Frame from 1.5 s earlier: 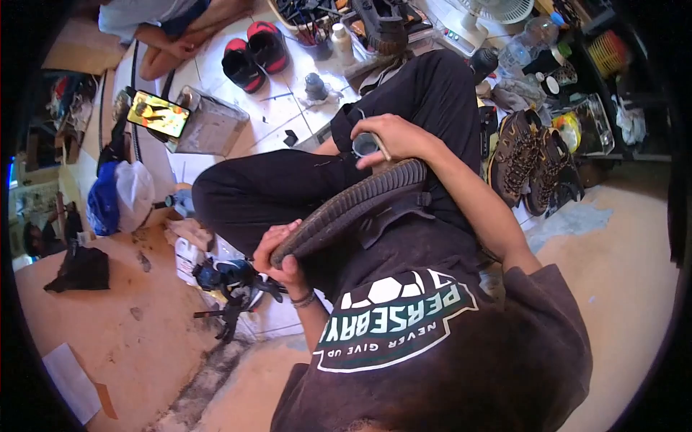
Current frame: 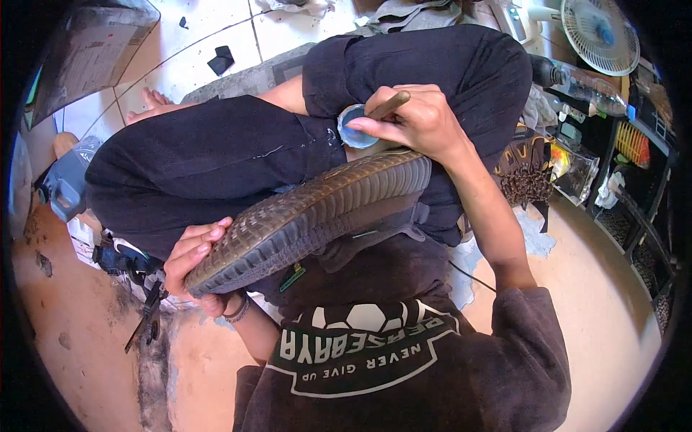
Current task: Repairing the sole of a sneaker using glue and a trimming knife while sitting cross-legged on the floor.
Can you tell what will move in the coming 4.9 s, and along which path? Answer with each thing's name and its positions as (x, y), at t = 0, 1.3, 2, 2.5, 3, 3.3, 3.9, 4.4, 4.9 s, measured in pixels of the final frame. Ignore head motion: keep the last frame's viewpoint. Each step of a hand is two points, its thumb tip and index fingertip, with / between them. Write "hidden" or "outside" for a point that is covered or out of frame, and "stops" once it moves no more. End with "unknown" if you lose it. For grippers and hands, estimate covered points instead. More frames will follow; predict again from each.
dark gray sneaker with ribbed sole: (319, 221) (310, 220) (332, 267) (311, 220) (314, 212) (315, 212) (305, 213) (303, 199) (302, 190)
wooden-handled palette knife: (383, 110) (479, 102) (503, 257) (412, 102) (377, 111) (378, 112) (410, 78) stops
left hand: (206, 303)/(202, 244) (224, 279)/(207, 237) (287, 320)/(262, 292) (218, 300)/(205, 271) (215, 282)/(205, 254) (216, 282)/(207, 253) (216, 278)/(203, 251) (223, 235)/(213, 220) (225, 225)/(214, 208)
right hand: (354, 129)/(381, 117) (471, 83)/(463, 93) (479, 270)/(486, 244) (387, 119)/(393, 105) (362, 126)/(379, 109) (362, 129)/(377, 114) (376, 102)/(386, 95) (381, 92)/(409, 95) (396, 67)/(415, 82)

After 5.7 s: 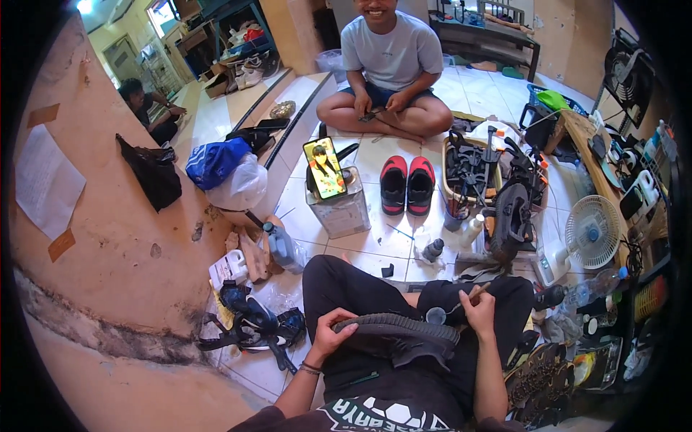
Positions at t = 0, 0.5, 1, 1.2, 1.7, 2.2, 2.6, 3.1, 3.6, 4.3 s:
wooden-handled palette knife: (469, 299) (473, 297) (483, 295) (477, 285) (473, 300) (481, 297) (484, 320) (482, 354) (490, 310) (440, 318)
left hand: (356, 325)/(355, 318) (356, 321)/(354, 315) (357, 323)/(360, 315) (351, 321)/(352, 310) (362, 324)/(363, 319) (368, 303)/(367, 301) (362, 314)/(362, 308) (342, 365)/(341, 334) (292, 334)/(294, 283) (378, 343)/(370, 327)
right hand: (463, 291)/(471, 302) (466, 290)/(474, 302) (484, 285)/(480, 290) (481, 276)/(475, 282) (470, 296)/(468, 297) (476, 291)/(468, 292) (489, 316)/(477, 315) (485, 349)/(474, 343) (487, 303)/(476, 299) (417, 318)/(420, 310)

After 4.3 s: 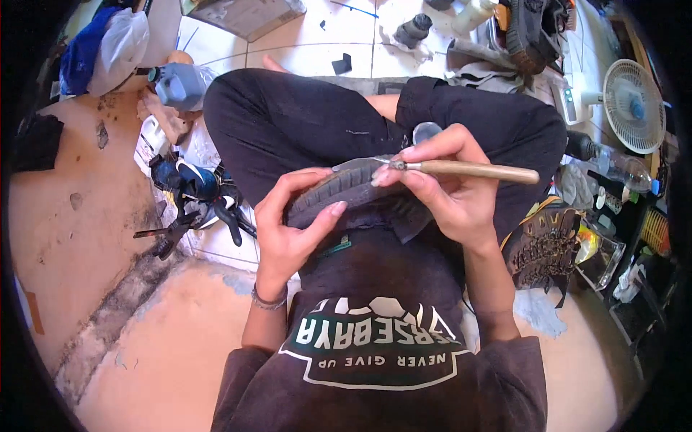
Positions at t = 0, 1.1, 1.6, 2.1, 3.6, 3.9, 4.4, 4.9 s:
dark gray sneaker with ribbed sole: (351, 194) (382, 212) (401, 206) (410, 213) (440, 212) (444, 215) (430, 211) (427, 214)
wooden-handled palette knife: (449, 167) (478, 198) (491, 194) (501, 205) (492, 197) (494, 192) (486, 190) (496, 194)
left hand: (339, 201)/(321, 175) (382, 227)/(363, 203) (388, 228)/(370, 202) (389, 233)/(372, 210) stops
right hand: (402, 166)/(407, 146) (441, 201)/(448, 193) (441, 190)/(448, 191) (469, 196)/(474, 194) (447, 198)/(449, 196) (454, 192)/(452, 192) (450, 188)/(449, 190) (463, 188)/(461, 191)

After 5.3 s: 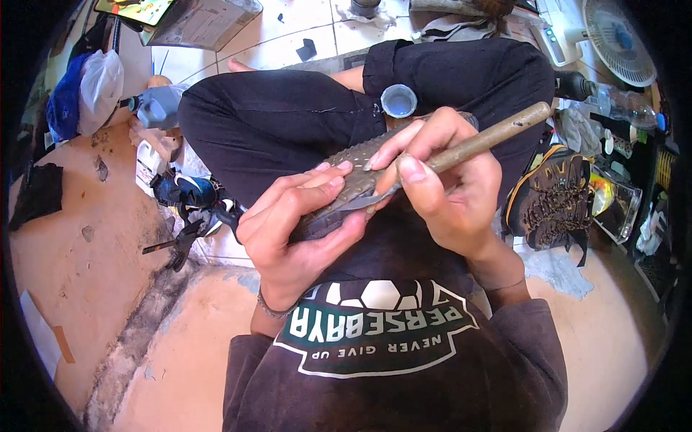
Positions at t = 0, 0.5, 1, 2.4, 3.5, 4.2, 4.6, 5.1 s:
dark gray sneaker with ribbed sole: (359, 184) (362, 178) (362, 179) (365, 177) (365, 177) (365, 176) (367, 178) (365, 170)
wooden-handled palette knife: (446, 160) (468, 150) (448, 163) (466, 148) (455, 160) (452, 156) (468, 153) (416, 120)
left hand: (354, 207)/(333, 187) (365, 207)/(336, 184) (361, 207)/(337, 184) (369, 205)/(345, 181) (368, 206)/(342, 183) (370, 206)/(343, 183) (366, 205)/(340, 183) (335, 164)/(315, 171)
right hand: (399, 164)/(405, 162) (426, 148)/(433, 149) (409, 165)/(416, 161) (420, 150)/(421, 155) (414, 166)/(418, 164) (420, 159)/(426, 152) (425, 152)/(432, 148) (397, 117)/(404, 114)

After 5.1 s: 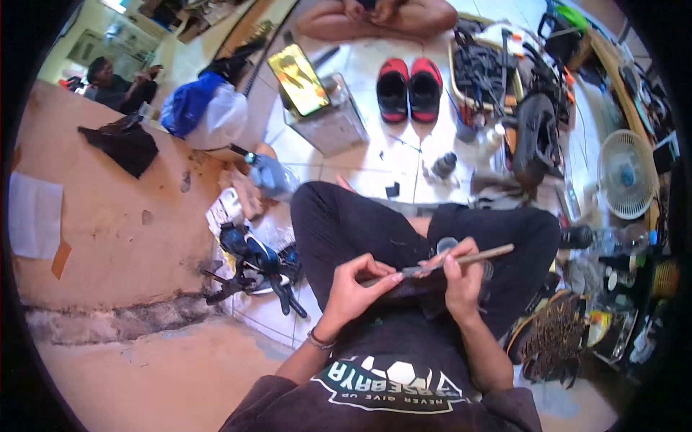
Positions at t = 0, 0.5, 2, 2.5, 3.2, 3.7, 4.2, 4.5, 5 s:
dark gray sneaker with ribbed sole: (411, 289) (406, 280) (395, 280) (407, 279) (410, 279) (415, 275) stops
wooden-handled palette knife: (456, 261) (438, 254) (416, 266) (422, 254) (416, 256) (471, 195) (469, 199) (466, 199) (478, 194)
left hand: (395, 279)/(381, 279) (374, 270)/(373, 275) (369, 256)/(367, 256) (326, 235)/(333, 239) (339, 237)/(342, 254) (335, 235)/(337, 251) (338, 234)/(338, 245) (339, 237)/(347, 237) (339, 239)/(340, 216)
right hand: (446, 258)/(450, 256) (423, 251)/(426, 252) (396, 266)/(397, 258) (407, 255)/(409, 250) (401, 256)/(396, 249) (460, 198)/(452, 202) (453, 198)/(450, 199) (449, 199)/(447, 200) (459, 193)/(452, 193)

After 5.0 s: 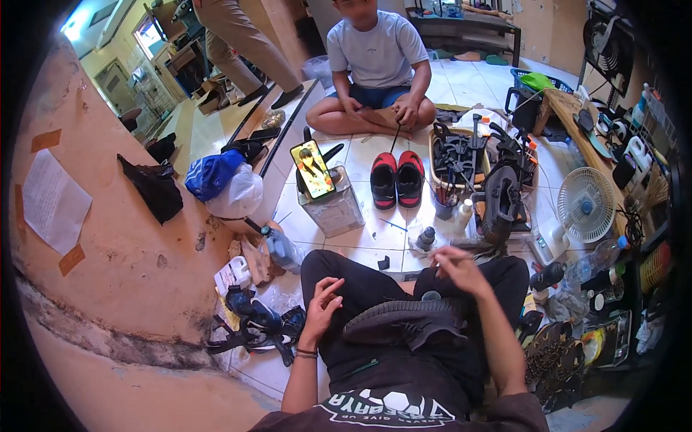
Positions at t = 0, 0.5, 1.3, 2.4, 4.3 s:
wooden-handled palette knife: (454, 255) (437, 257) (409, 260) (409, 261) (417, 248)
left hand: (342, 297)/(344, 279) (344, 295)/(346, 279) (396, 287)/(398, 268) (398, 285)/(401, 273) (325, 173)/(329, 182)
right hand: (439, 256)/(434, 258) (642, 132)/(633, 123) (394, 267)/(391, 259) (395, 277)/(398, 271) (405, 258)/(410, 265)

